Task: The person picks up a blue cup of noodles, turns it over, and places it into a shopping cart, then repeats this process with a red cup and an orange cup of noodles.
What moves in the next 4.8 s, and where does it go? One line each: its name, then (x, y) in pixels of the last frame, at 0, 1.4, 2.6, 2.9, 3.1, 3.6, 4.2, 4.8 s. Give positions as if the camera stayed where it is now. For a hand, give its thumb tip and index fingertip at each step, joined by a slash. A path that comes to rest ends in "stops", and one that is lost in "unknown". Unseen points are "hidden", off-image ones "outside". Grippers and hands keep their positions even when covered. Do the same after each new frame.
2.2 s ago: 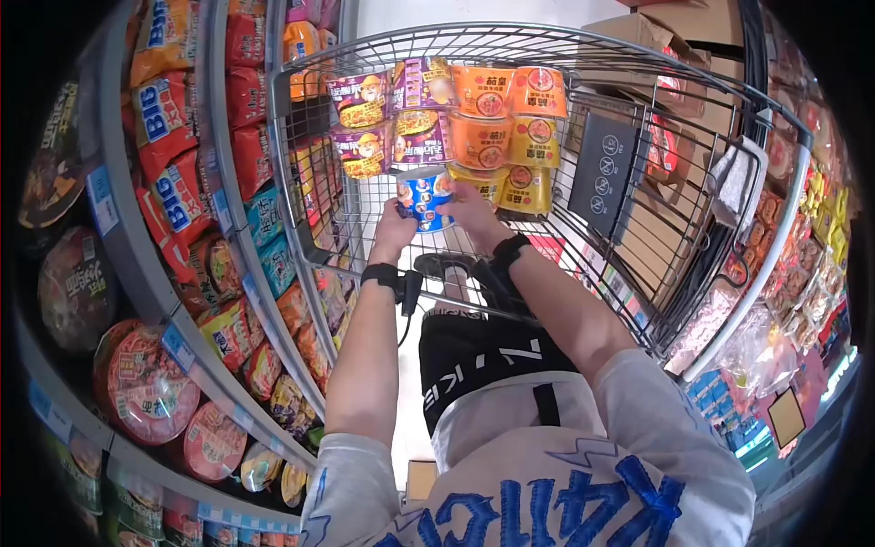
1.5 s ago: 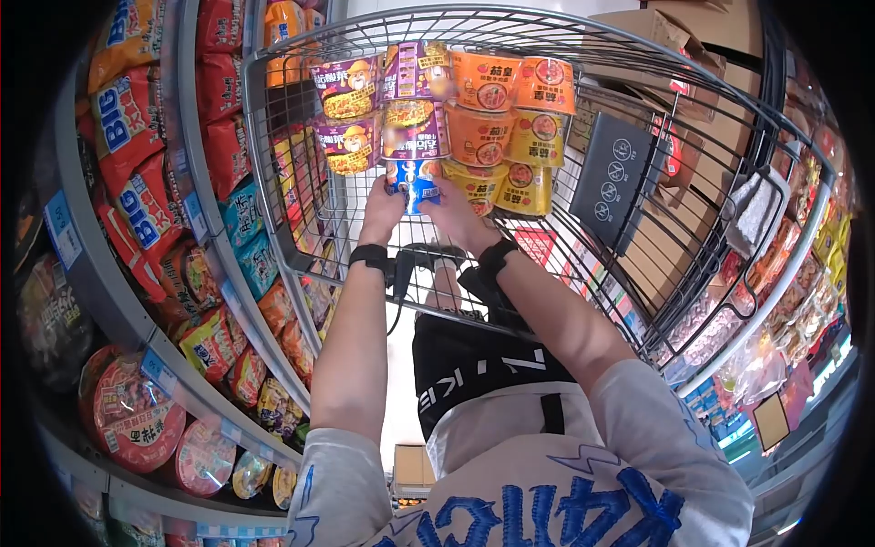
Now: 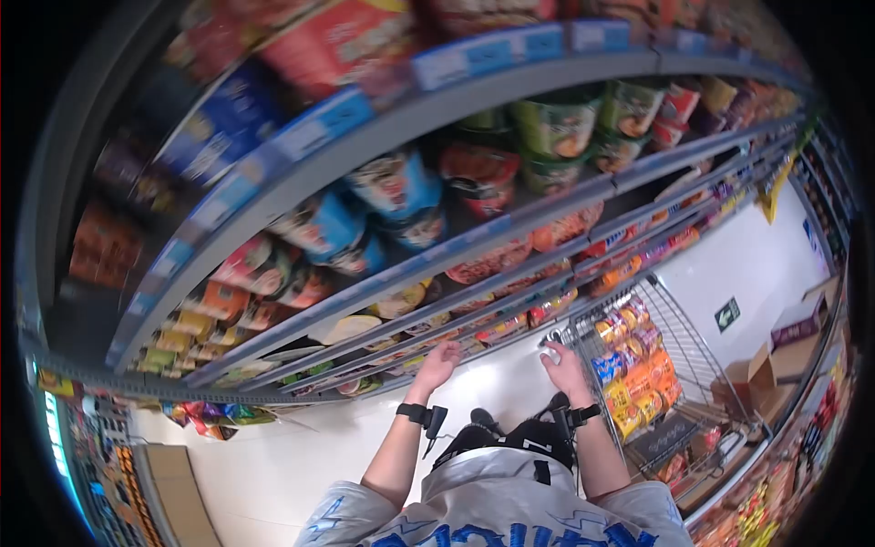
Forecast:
blue noodle cup: (221, 130) (302, 95) (284, 123) (341, 210) (382, 248) (431, 263) (407, 273) (433, 261)
left hand: (457, 357)/(458, 346) (155, 180)/(163, 155) (107, 272)/(95, 215) (195, 342)/(150, 269) (255, 374)/(200, 286) (338, 375)/(274, 289) (313, 383)/(308, 314) (321, 359)/(316, 320)
right hand: (544, 355)/(550, 343) (195, 191)/(245, 96) (179, 331)/(117, 200) (298, 383)/(234, 347) (389, 338)/(387, 253) (418, 363)/(412, 289) (405, 370)/(408, 273) (412, 383)/(431, 270)

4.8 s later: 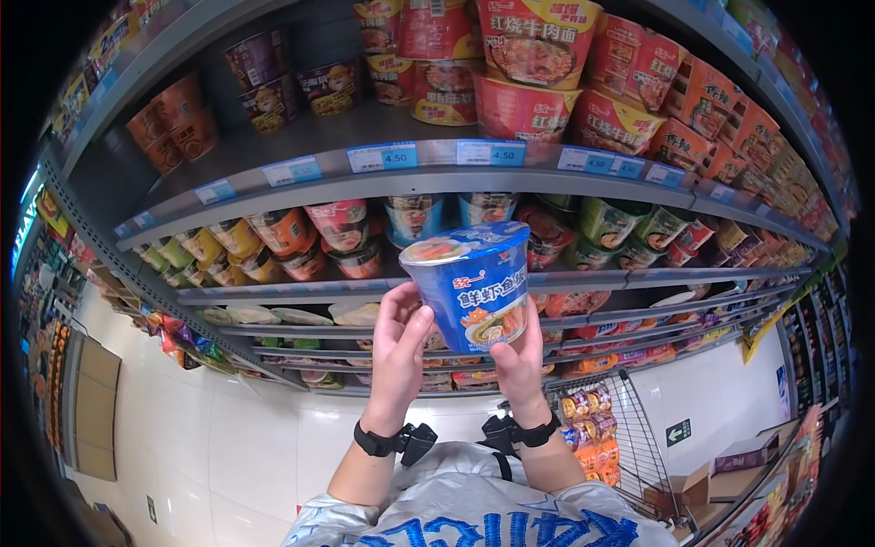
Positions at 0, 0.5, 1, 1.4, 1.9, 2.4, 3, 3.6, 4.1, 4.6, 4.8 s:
blue noodle cup: (470, 287) (460, 286) (457, 299) (453, 306) (463, 291) (457, 298) (447, 299) (444, 316) (442, 309) (424, 316) (428, 323)
left hand: (423, 308)/(419, 281) (453, 326)/(433, 286) (440, 329)/(421, 291) (429, 335)/(425, 294) (425, 316)/(415, 284) (434, 322)/(416, 290) (418, 318)/(414, 297) (384, 315)/(420, 300) (392, 317)/(392, 298) (382, 326)/(393, 298) (373, 326)/(404, 305)
right hand: (493, 346)/(511, 282) (473, 346)/(519, 285) (499, 342)/(511, 285) (492, 353)/(491, 294) (469, 350)/(513, 280) (450, 360)/(511, 289) (445, 361)/(500, 295) (498, 326)/(478, 299) (469, 333)/(486, 290) (500, 332)/(487, 297) (496, 333)/(478, 296)

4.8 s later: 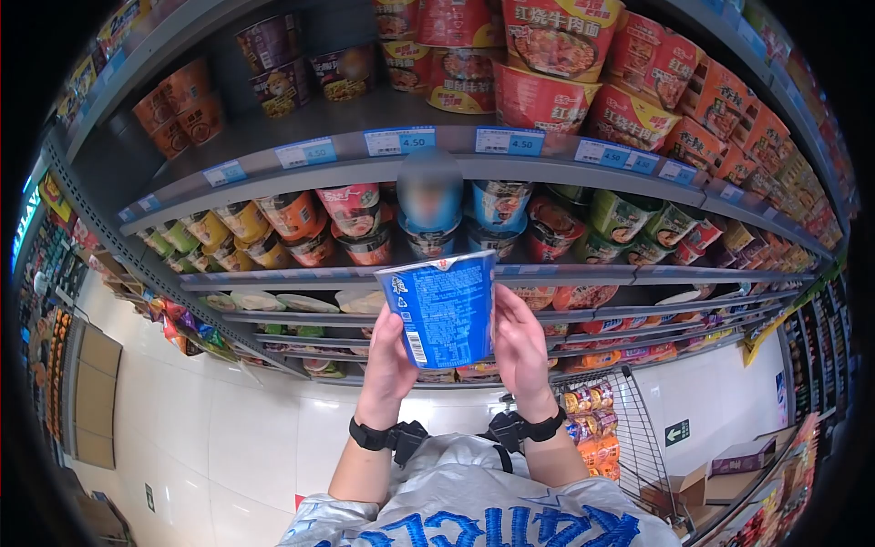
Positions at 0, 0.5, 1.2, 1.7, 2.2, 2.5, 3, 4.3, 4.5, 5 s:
blue noodle cup: (442, 310) (458, 298) (437, 303) (438, 292) (432, 298) (405, 298) (381, 310) (587, 407) (589, 415) (594, 413)
left hand: (386, 312)/(417, 292) (412, 308)/(410, 287) (394, 314)/(402, 285) (380, 329)/(391, 290) (390, 319)/(379, 277) (350, 308)/(355, 280) (302, 314)/(340, 307) (598, 394)/(592, 369) (608, 397)/(597, 374) (601, 396)/(581, 393)
right hand: (511, 322)/(492, 285) (494, 321)/(505, 278) (486, 321)/(497, 278) (481, 337)/(488, 282) (488, 325)/(488, 284) (459, 344)/(456, 292) (418, 331)/(429, 301) (609, 415)/(594, 407) (611, 420)/(596, 413) (613, 419)/(597, 414)

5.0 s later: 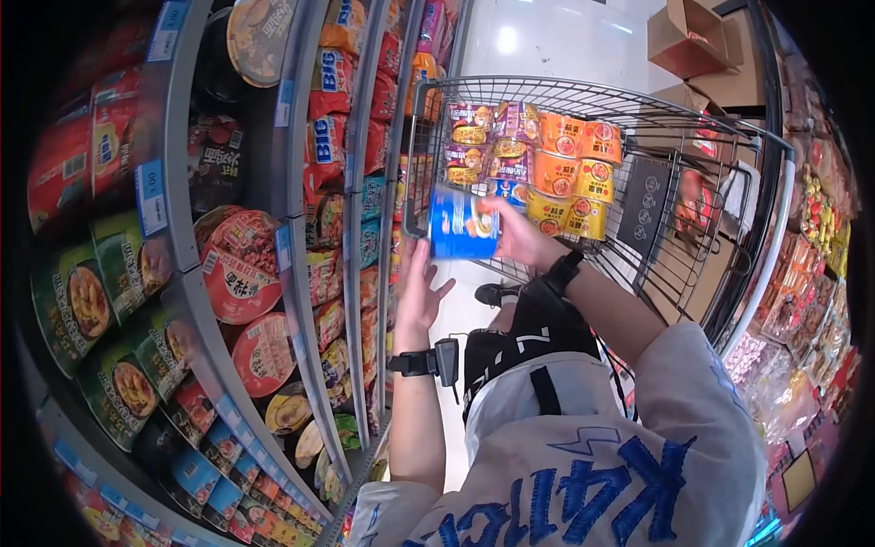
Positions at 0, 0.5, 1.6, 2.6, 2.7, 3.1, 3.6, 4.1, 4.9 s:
blue noodle cup: (463, 223) (462, 203) (460, 190) (456, 208) stops
red and yellow noodle cup: (88, 490) (88, 490) (88, 490) (88, 490) (88, 490) (88, 490) (88, 490) (88, 490) (113, 512)
left hand: (422, 244)/(420, 242) (460, 207)/(436, 212) (457, 210)/(447, 200) (426, 321)/(423, 306) (417, 352)/(413, 337) (406, 424)/(402, 410) (360, 480)/(350, 464) outside outside
right hand: (487, 200)/(470, 211) (482, 204)/(471, 214) (463, 205)/(469, 197) (471, 294)/(473, 259) (474, 306)/(476, 269) (465, 351)/(474, 316) (350, 441)/(342, 414) outside unknown

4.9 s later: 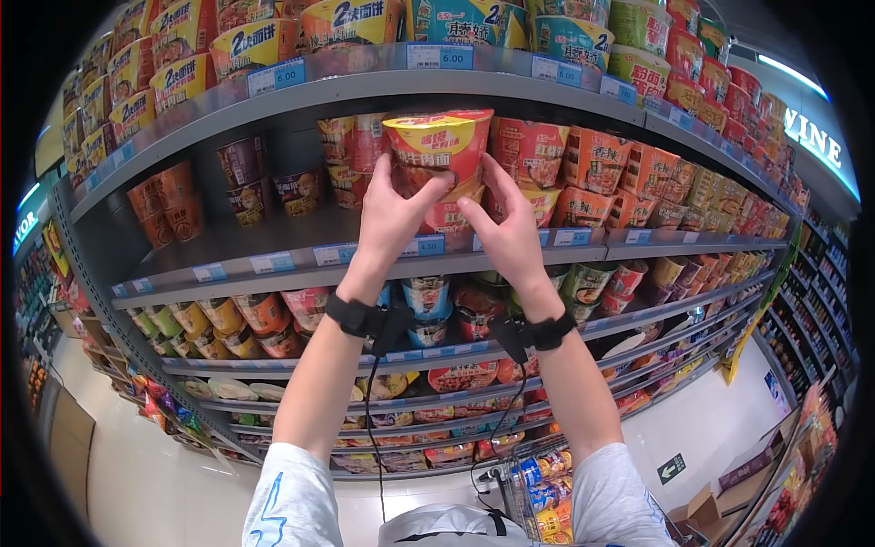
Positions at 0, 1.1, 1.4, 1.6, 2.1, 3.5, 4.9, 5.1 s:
red and yellow noodle cup: (437, 153) (429, 395) (450, 402) (454, 405) (455, 398) (445, 417) (449, 414) (444, 409)
left hand: (448, 180)/(415, 152) (411, 447)/(382, 382) (436, 451)/(410, 391) (451, 453)/(423, 395) (444, 434)/(437, 401) (404, 427)/(411, 397) (419, 428)/(415, 403) (401, 419)/(402, 406)
right hand: (466, 201)/(487, 156) (469, 432)/(455, 402) (493, 442)/(481, 402) (504, 441)/(489, 404) (498, 447)/(514, 402) (490, 430)/(472, 399) (489, 432)/(492, 399) (487, 432)/(494, 396)

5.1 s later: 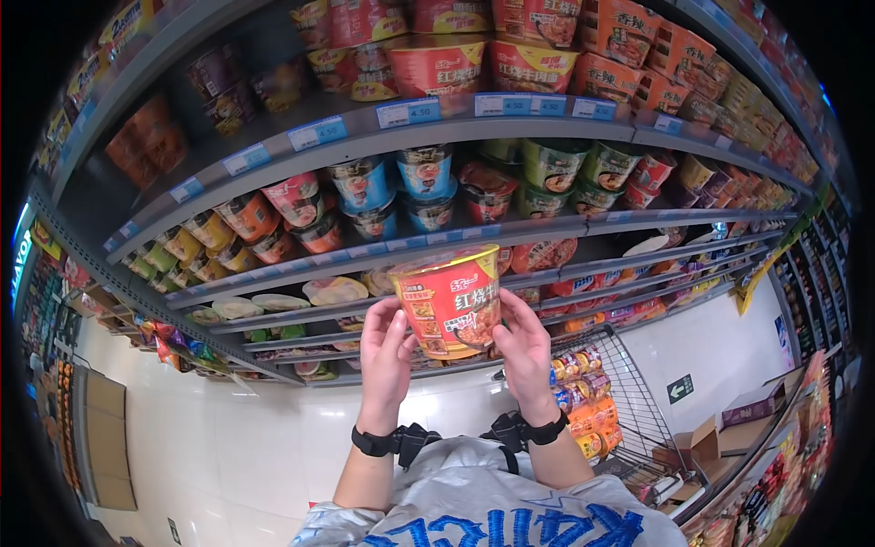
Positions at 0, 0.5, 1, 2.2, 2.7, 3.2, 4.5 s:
red and yellow noodle cup: (450, 302) (450, 300) (443, 305) (441, 325) (441, 318) (438, 326) (441, 308)
left hand: (396, 316)/(397, 300) (421, 322)/(416, 296) (403, 317)/(407, 298) (390, 324)/(411, 305) (400, 337)/(406, 304) (413, 376)/(394, 310) (360, 325)/(414, 323)
right hand: (496, 332)/(505, 287) (471, 340)/(497, 285) (485, 327)/(501, 286) (489, 335)/(489, 300) (488, 341)/(492, 297) (483, 359)/(486, 307) (504, 308)/(483, 288)

